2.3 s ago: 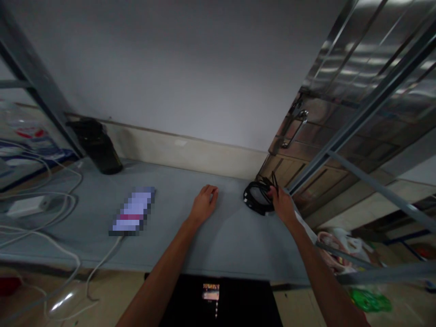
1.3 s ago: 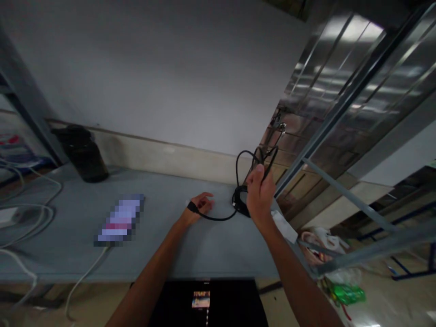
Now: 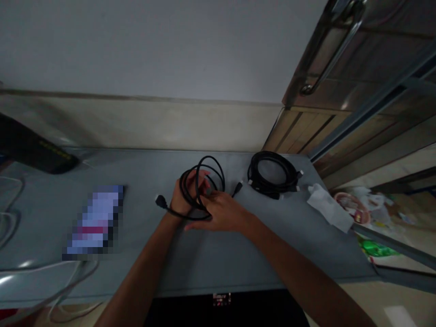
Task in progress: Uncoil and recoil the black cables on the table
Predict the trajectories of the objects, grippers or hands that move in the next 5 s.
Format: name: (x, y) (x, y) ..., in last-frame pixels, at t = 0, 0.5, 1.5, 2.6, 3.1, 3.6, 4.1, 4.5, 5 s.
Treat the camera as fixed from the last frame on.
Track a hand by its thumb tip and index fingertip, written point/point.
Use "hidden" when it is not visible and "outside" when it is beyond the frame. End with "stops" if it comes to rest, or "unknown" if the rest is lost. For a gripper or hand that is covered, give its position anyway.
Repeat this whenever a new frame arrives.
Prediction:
short black cable: (201, 186) (210, 180) (211, 180) (210, 171) (208, 177) (206, 178) (192, 180) (191, 177) (199, 183)
left hand: (206, 173)/(209, 176) (217, 195)/(217, 183) (186, 174)/(197, 169) (161, 167)/(173, 168) unknown
right hand: (183, 233)/(195, 206) (194, 206)/(205, 193) (196, 207)/(203, 198) (251, 167)/(241, 157) (258, 165)/(249, 157) (260, 166)/(250, 157) (205, 194)/(201, 185) (201, 205)/(197, 192) (199, 209)/(201, 197)

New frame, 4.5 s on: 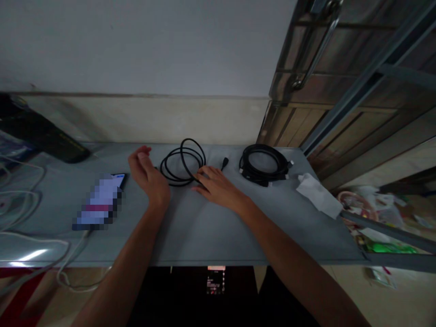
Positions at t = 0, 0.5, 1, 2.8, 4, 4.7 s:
short black cable: (184, 164) (191, 170) (191, 172) (226, 159) (194, 166) (190, 169)
left hand: (141, 157)/(149, 151) (178, 162)/(174, 151) (178, 168)/(180, 159) (183, 167)/(183, 160) (181, 163)/(178, 152) (174, 168)/(177, 157)
right hand: (192, 190)/(190, 178) (191, 193)/(194, 183) (194, 190)/(199, 177) unknown

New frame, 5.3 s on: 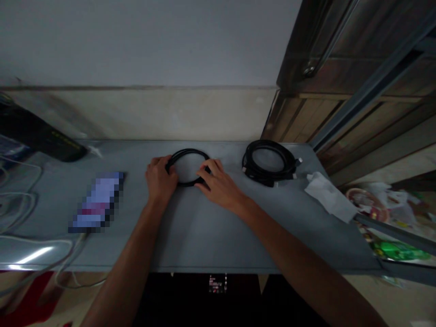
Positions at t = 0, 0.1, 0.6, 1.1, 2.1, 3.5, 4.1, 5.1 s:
short black cable: (189, 166) (188, 166) (180, 166) (181, 164) (179, 161) (173, 163) stops
long black cable: (269, 162) (269, 162) (269, 162) (269, 162) (269, 162) (288, 139) (263, 158) (290, 40)
left hand: (173, 167)/(173, 157) (171, 167)/(173, 157) (164, 167)/(164, 155) (160, 158)/(161, 151) (193, 164)/(196, 160) (221, 164)/(226, 157) (215, 161)/(217, 156) (237, 169)/(235, 153)
right hand: (195, 185)/(195, 178) (195, 184)/(194, 178) (202, 170)/(200, 165) (245, 174)/(255, 153) (257, 172)/(260, 171) (294, 142)/(288, 154) (231, 148)/(248, 145) outside/(287, 20)

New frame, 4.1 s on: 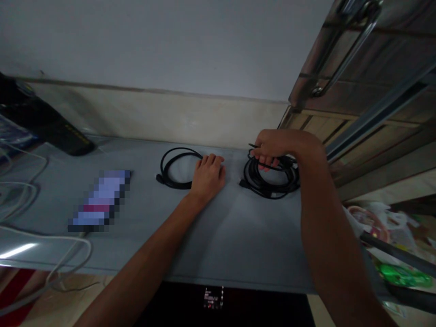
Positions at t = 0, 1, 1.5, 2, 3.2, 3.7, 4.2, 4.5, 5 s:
long black cable: (271, 168) (319, 63) (319, 61) (320, 58) (253, 160) (251, 159) (266, 116) (300, 89) (307, 92)
left hand: (223, 167)/(225, 162) (246, 176)/(244, 161) (243, 167)/(242, 160) (248, 173)/(251, 172) (221, 149)/(238, 153) (221, 147)/(237, 147) (230, 158)/(234, 152) (239, 164)/(241, 162) (236, 161)/(235, 161)
right hand: (241, 156)/(257, 154) outside/(318, 47) unknown

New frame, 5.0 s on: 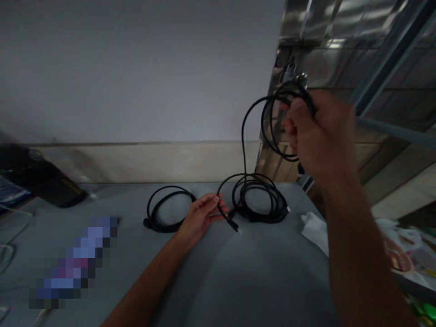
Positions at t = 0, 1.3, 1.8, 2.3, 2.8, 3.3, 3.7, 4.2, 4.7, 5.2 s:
long black cable: (269, 136) (233, 179) (221, 180) (208, 205) (223, 221) (229, 219) (231, 226) (234, 227) (222, 202) (185, 203)
left hand: (220, 199)/(221, 198) (194, 189)/(191, 184) (197, 187)/(199, 187) (198, 187)/(201, 188) (225, 205)/(217, 198) (226, 206)/(226, 205) (234, 216)/(230, 208) (232, 208)/(232, 207) (206, 186)/(206, 207) (173, 178)/(179, 202)

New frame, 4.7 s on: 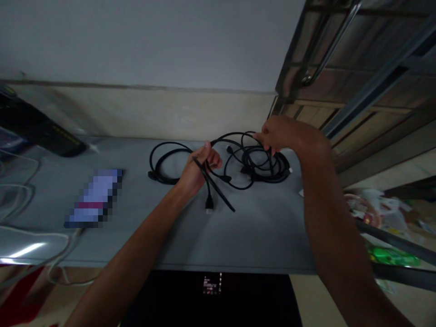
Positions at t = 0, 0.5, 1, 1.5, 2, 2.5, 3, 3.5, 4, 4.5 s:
long black cable: (225, 159) (186, 156) (186, 162) (211, 155) (213, 161) (187, 151) (191, 150) (181, 152) (178, 149) (183, 135)
black cable: (262, 165) (263, 159) (253, 165) (259, 164) (256, 169) (259, 167) (259, 167) (257, 169) (264, 167) (260, 163)
left hand: (209, 138)/(208, 161) (171, 126)/(179, 155) (178, 130)/(181, 155) (200, 136)/(202, 146) (201, 139)/(208, 144) (174, 127)/(184, 137) (193, 133)/(195, 140) (183, 135)/(176, 135) (171, 132)/(181, 138) (168, 131)/(174, 137)
right hand: (249, 138)/(260, 148) (270, 145)/(276, 140) (234, 150)/(230, 139) (233, 124)/(231, 127) (207, 133)/(217, 141) (232, 159)/(233, 162) (207, 120)/(211, 128) (203, 125)/(212, 143) (194, 169)/(214, 169) (223, 113)/(229, 130)

